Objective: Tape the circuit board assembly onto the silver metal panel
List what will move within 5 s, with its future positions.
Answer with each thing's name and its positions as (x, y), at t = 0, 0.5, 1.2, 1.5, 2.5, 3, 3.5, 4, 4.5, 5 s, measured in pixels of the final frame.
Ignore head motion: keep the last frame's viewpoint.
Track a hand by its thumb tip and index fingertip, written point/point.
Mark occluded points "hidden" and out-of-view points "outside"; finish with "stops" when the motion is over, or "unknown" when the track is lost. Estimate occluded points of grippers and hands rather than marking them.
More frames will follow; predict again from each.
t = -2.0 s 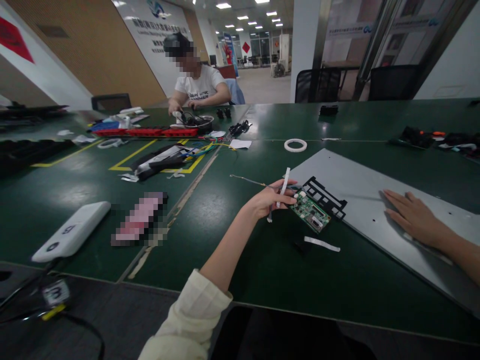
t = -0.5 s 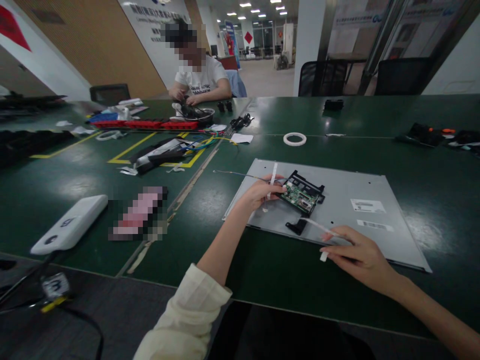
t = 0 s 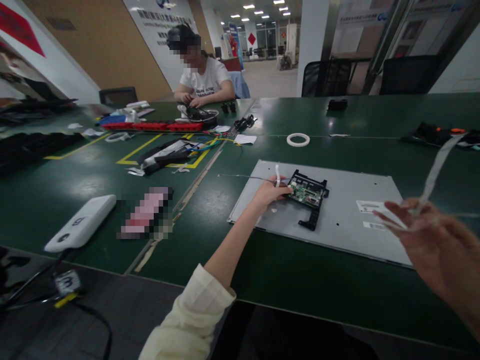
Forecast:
silver metal panel: (330, 210) (336, 211) (337, 220) (337, 220) (332, 219) (332, 219) (332, 219) (332, 219) (329, 220) (329, 224)
green circuit board in black bracket with cables: (307, 196) (317, 206) stops
white tape strip: (277, 176) (275, 207) (275, 207) (275, 207) (281, 190) (277, 205) (284, 211) stops
white tape strip: (390, 221) (410, 203) (424, 190) (423, 191) (419, 189) (420, 187) (420, 185) (416, 185) stops
white tape strip: (438, 170) (438, 175) (438, 179) (437, 179) (433, 177) (435, 176) (437, 175) (431, 179) (431, 177) (425, 181)
left hand: (294, 191)/(289, 180) (259, 161)/(253, 159) (259, 173)/(247, 171) (271, 175)/(264, 172) (276, 201)/(277, 203) (276, 194)/(275, 195) (305, 223)/(318, 200) (314, 217)/(321, 195) (267, 185)/(256, 177) (298, 204)/(297, 173)

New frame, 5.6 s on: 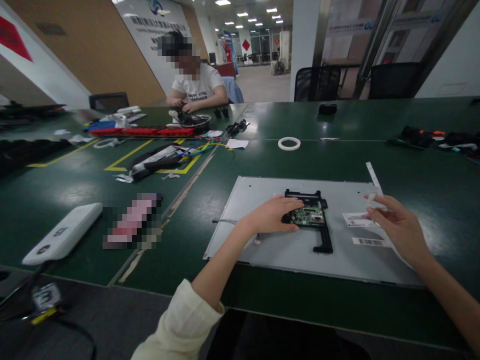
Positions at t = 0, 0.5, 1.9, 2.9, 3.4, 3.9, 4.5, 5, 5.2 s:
white tape strip: (376, 204) (360, 200) (331, 201) (341, 211) (332, 207) (336, 213) (334, 227) (329, 226) (329, 235)
white tape strip: (373, 179) (337, 190) (318, 199) stops
left hand: (298, 229)/(308, 207) (292, 195)/(300, 183) (312, 197)/(316, 194) (312, 202)/(317, 194) (312, 203)/(318, 195) (310, 202)/(317, 195) (334, 228)/(329, 229) (319, 223)/(314, 234) (318, 234)/(311, 245)
right hand: (368, 210)/(366, 198) (362, 214)/(351, 202) (338, 211)/(331, 203) (347, 224)/(340, 220) (334, 218)/(329, 216) (340, 222)/(334, 222) (340, 237)/(334, 239) (339, 230)/(343, 240) (337, 235)/(345, 246)

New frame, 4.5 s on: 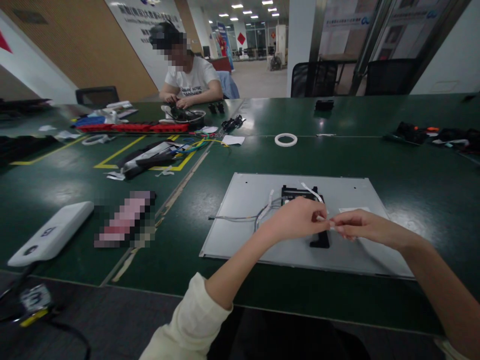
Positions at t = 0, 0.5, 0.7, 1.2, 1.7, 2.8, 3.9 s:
white tape strip: (330, 222) (325, 222) (325, 231) (324, 233) stops
left hand: (330, 223)/(325, 224) (315, 218)/(311, 230) (314, 229)/(307, 240) (311, 236)/(307, 247) (312, 233)/(306, 241) (315, 235)/(304, 237) (297, 219)/(294, 230)
right hand: (336, 232)/(330, 235) (335, 225)/(339, 235) (333, 231)/(341, 241) (332, 236)/(341, 245) (334, 235)/(344, 245) (334, 232)/(350, 245) (342, 222)/(343, 233)

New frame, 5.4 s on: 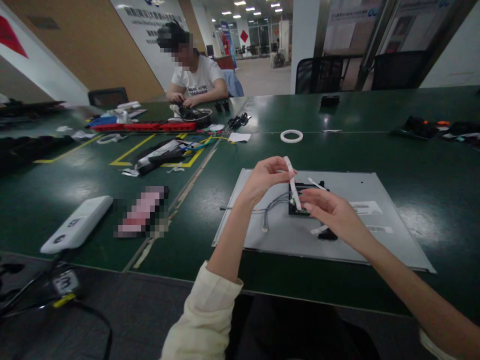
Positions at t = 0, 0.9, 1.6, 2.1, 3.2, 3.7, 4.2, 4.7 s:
white tape strip: (293, 182) (281, 191) (277, 197) (278, 196) (275, 203) stops
left hand: (295, 175)/(289, 172) (275, 185)/(277, 186) (274, 187)/(274, 190) (274, 184)/(276, 190) (274, 188)/(269, 194) (275, 189)/(268, 192) (273, 188)/(265, 189) (268, 180)/(264, 184)
right hand: (306, 206)/(302, 194) (289, 208)/(280, 207) (289, 214)/(284, 202) (295, 209)/(290, 209) (286, 219)/(279, 217) (285, 220)/(279, 218) (283, 230)/(278, 227) (290, 219)/(284, 219)

